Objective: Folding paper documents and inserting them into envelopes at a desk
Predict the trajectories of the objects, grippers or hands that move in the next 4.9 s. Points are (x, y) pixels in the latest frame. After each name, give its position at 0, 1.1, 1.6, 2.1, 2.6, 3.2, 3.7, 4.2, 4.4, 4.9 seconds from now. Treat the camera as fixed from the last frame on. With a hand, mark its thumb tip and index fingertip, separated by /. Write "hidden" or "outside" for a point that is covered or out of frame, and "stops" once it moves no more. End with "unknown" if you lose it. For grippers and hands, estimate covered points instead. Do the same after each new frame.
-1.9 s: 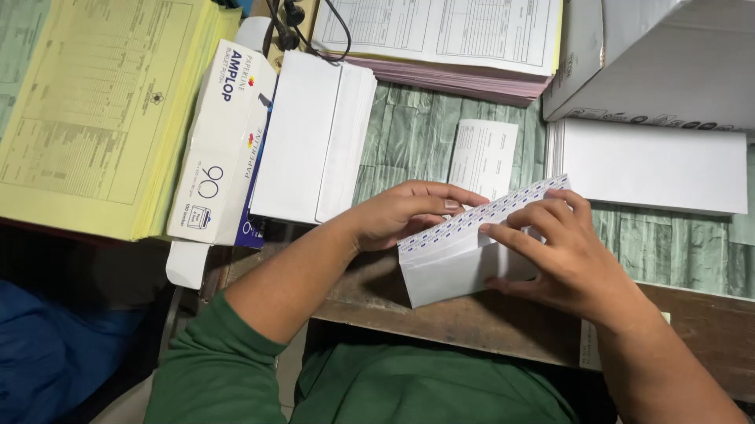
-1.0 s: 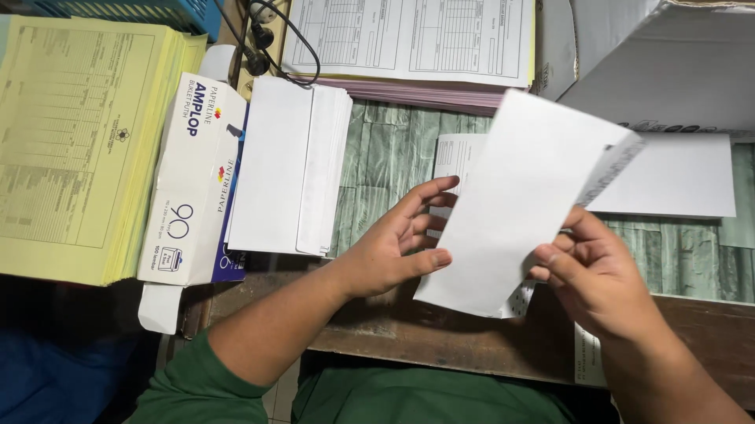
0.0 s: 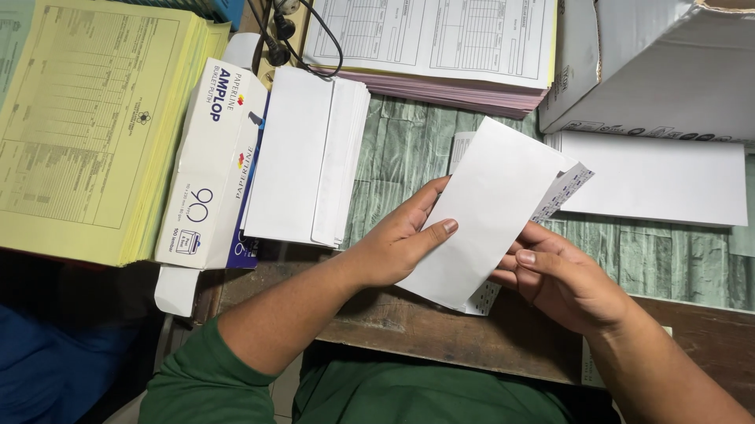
white envelope with patterned flap: (486, 214) (485, 234) (461, 216) (419, 154) (425, 156) (430, 161) (435, 166) (440, 172) (435, 176) (441, 182)
folded white form with handwritten mark: (459, 147) (459, 147) (459, 147) (479, 223) (503, 245) (549, 238) (564, 237) (595, 195) (529, 215) (517, 222)
left hand: (455, 223)/(469, 182) (484, 280)/(466, 162) (458, 263)/(421, 138) (437, 195)/(347, 113) (438, 193)/(355, 113) (436, 196)/(351, 113) (439, 198)/(360, 114) (442, 200)/(367, 117) (444, 206)/(372, 118) (450, 225)/(392, 122)
right hand: (518, 258)/(485, 220) (512, 287)/(467, 243) (508, 300)/(470, 223) (462, 267)/(470, 228) (460, 269)/(486, 199) (563, 253)/(560, 193) (597, 257)/(598, 191) (646, 221)/(658, 160) (570, 242)/(555, 189) (545, 262)/(542, 193)

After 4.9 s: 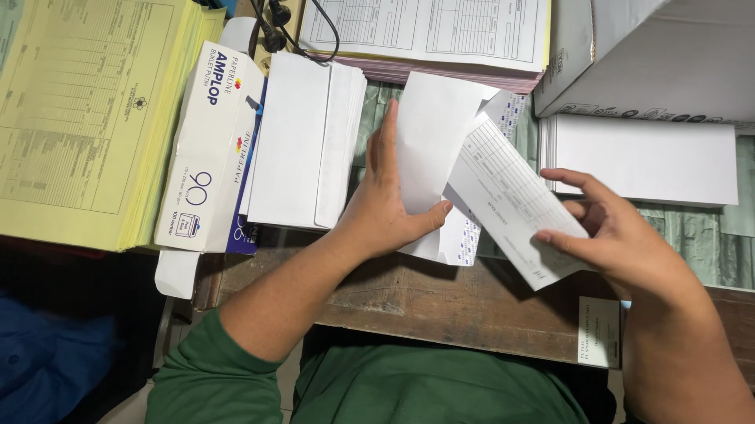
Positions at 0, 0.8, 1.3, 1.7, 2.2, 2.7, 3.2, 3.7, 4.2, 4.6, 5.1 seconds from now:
white envelope with patterned flap: (439, 163) (442, 165) (464, 166) (450, 156) (442, 152) (449, 150) (460, 155) (470, 163) (473, 165) (483, 182) (455, 177)
folded white form with handwritten mark: (514, 203) (553, 177) (526, 169) (573, 150) (535, 166) (531, 166) (525, 167) (514, 162) (510, 162) hidden hidden
left hand: (449, 206)/(390, 103) (451, 203)/(389, 103) (464, 215)/(406, 110) (457, 197)/(384, 103) (461, 202)/(380, 104) (466, 214)/(389, 109) (472, 225)/(403, 113) (434, 170)/(404, 105) (436, 173)/(423, 112) (457, 205)/(445, 124) (434, 184)/(410, 121)
right hand: (542, 242)/(538, 176) (619, 176)/(647, 120) (552, 190)/(561, 163) (588, 155)/(606, 124) (517, 182)/(637, 113) (517, 189)/(536, 140) (497, 192)/(518, 144) (521, 185)/(571, 114) (519, 189)/(528, 149) (507, 188)/(516, 149) (556, 188)/(542, 158)

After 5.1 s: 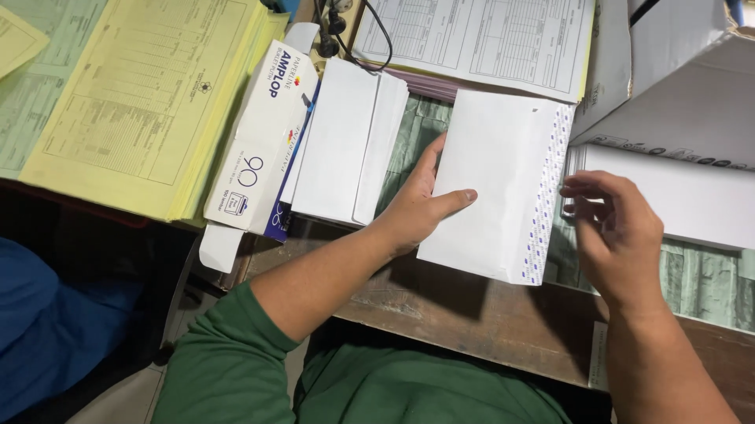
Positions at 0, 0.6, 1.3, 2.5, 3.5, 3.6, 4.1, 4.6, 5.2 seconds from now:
white envelope with patterned flap: (495, 186) (488, 195) (342, 144) stops
left hand: (471, 192)/(452, 133) (441, 164)/(482, 171) (453, 337)/(447, 335) (457, 330)/(472, 343) (456, 332)/(475, 342) (457, 332)/(476, 342) (472, 309)/(494, 308) (486, 243)/(492, 240) (481, 246)/(487, 239)
right hand: (586, 210)/(576, 180) (506, 209)/(505, 199) (371, 167)/(343, 160) (353, 179)/(321, 146) (331, 156)/(324, 118) (326, 188)/(325, 152) (586, 213)/(581, 183) (548, 114)/(537, 82) (565, 74)/(550, 53)

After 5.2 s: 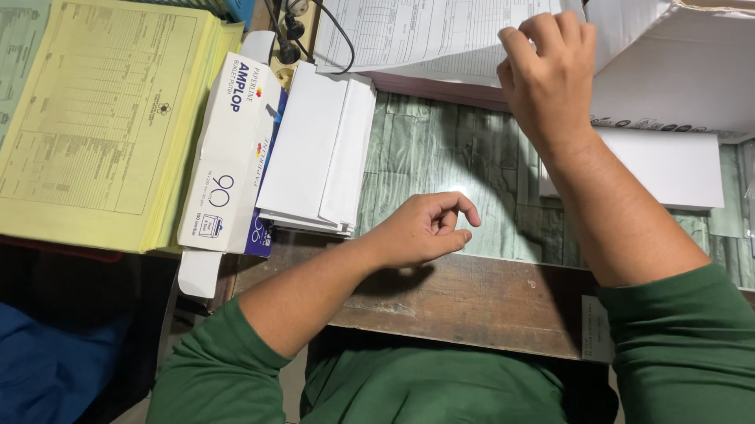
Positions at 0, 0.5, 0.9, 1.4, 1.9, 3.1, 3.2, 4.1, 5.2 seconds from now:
white printed form sheet: (442, 31) (487, 66) (476, 171) (499, 186) (482, 196) (447, 206) stops
left hand: (468, 238)/(473, 230) (463, 221)/(471, 195) (431, 210)/(357, 115) (416, 166)/(377, 101) (457, 246)/(469, 197) (475, 255)/(482, 198) stops
right hand: (530, 58)/(513, 39) (551, 106)/(551, 118) (695, 231)/(674, 213) (614, 205)/(636, 132) (588, 215)/(581, 165) (499, 230)/(506, 183) (495, 223)/(509, 179) (527, 289)/(517, 252) (520, 219)/(530, 175)

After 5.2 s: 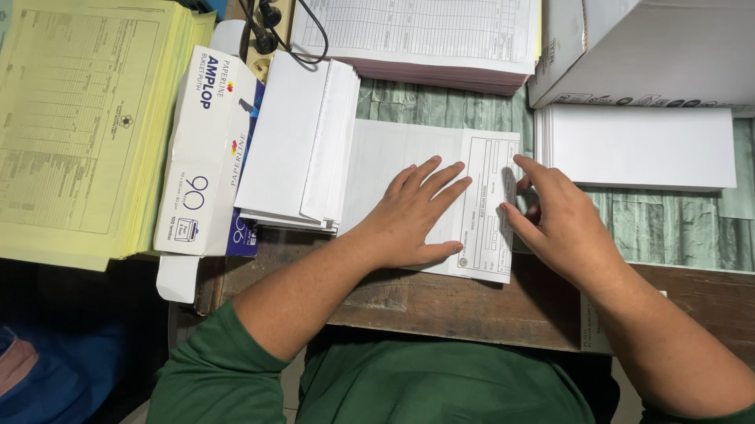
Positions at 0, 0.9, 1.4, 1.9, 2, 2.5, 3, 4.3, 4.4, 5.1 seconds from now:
white printed form sheet: (432, 198) (541, 106) (450, 172) (448, 179) (441, 182) (441, 197) (474, 175) (482, 197) (483, 195) (459, 189)
left hand: (460, 248)/(468, 182) (436, 176)/(430, 180) (343, 128)/(404, 121) (336, 141)/(396, 117) (350, 141)/(396, 122) (399, 172)/(411, 135) (431, 186)/(454, 172) (456, 213)/(420, 138) (440, 189)/(410, 138) (429, 176)/(416, 114)
right hand: (509, 208)/(519, 160) (651, 184)/(647, 199) (519, 223)/(499, 221) (512, 218)/(480, 209) (509, 216)/(474, 204) (495, 221)/(473, 208) (499, 229)/(491, 217) (504, 211)/(486, 185) (512, 212)/(505, 179) (514, 222)/(526, 184)

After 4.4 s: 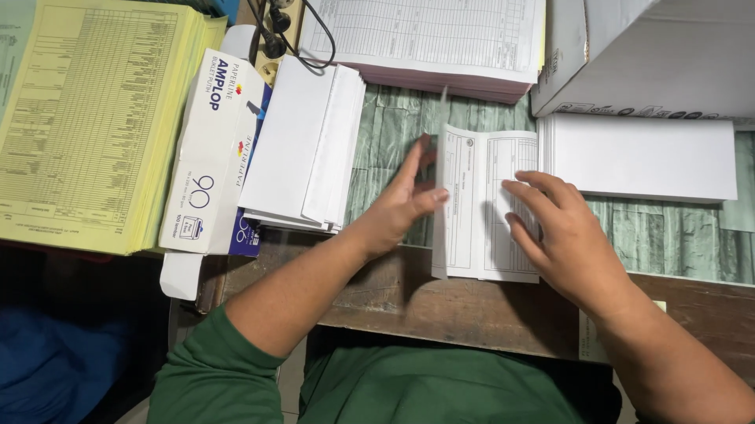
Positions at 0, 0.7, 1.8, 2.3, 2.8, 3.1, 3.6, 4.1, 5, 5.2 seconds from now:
white printed form sheet: (484, 203) (460, 196) (440, 203) stops
left hand: (441, 196)/(413, 144) (430, 182)/(419, 121) (436, 209)/(444, 163) (452, 242)/(446, 168) (452, 247)/(439, 166) (449, 248)/(437, 164) (450, 253)/(439, 164) (455, 267)/(440, 164) (450, 263)/(443, 159) (456, 265)/(441, 165)
right hand: (512, 220)/(506, 187) (515, 230)/(527, 192) (474, 233)/(465, 204) (472, 237)/(462, 199) (471, 231)/(469, 178) (480, 246)/(476, 183) (479, 249)/(475, 185) (481, 241)/(475, 184) (473, 231)/(476, 183) (473, 224)/(471, 182)

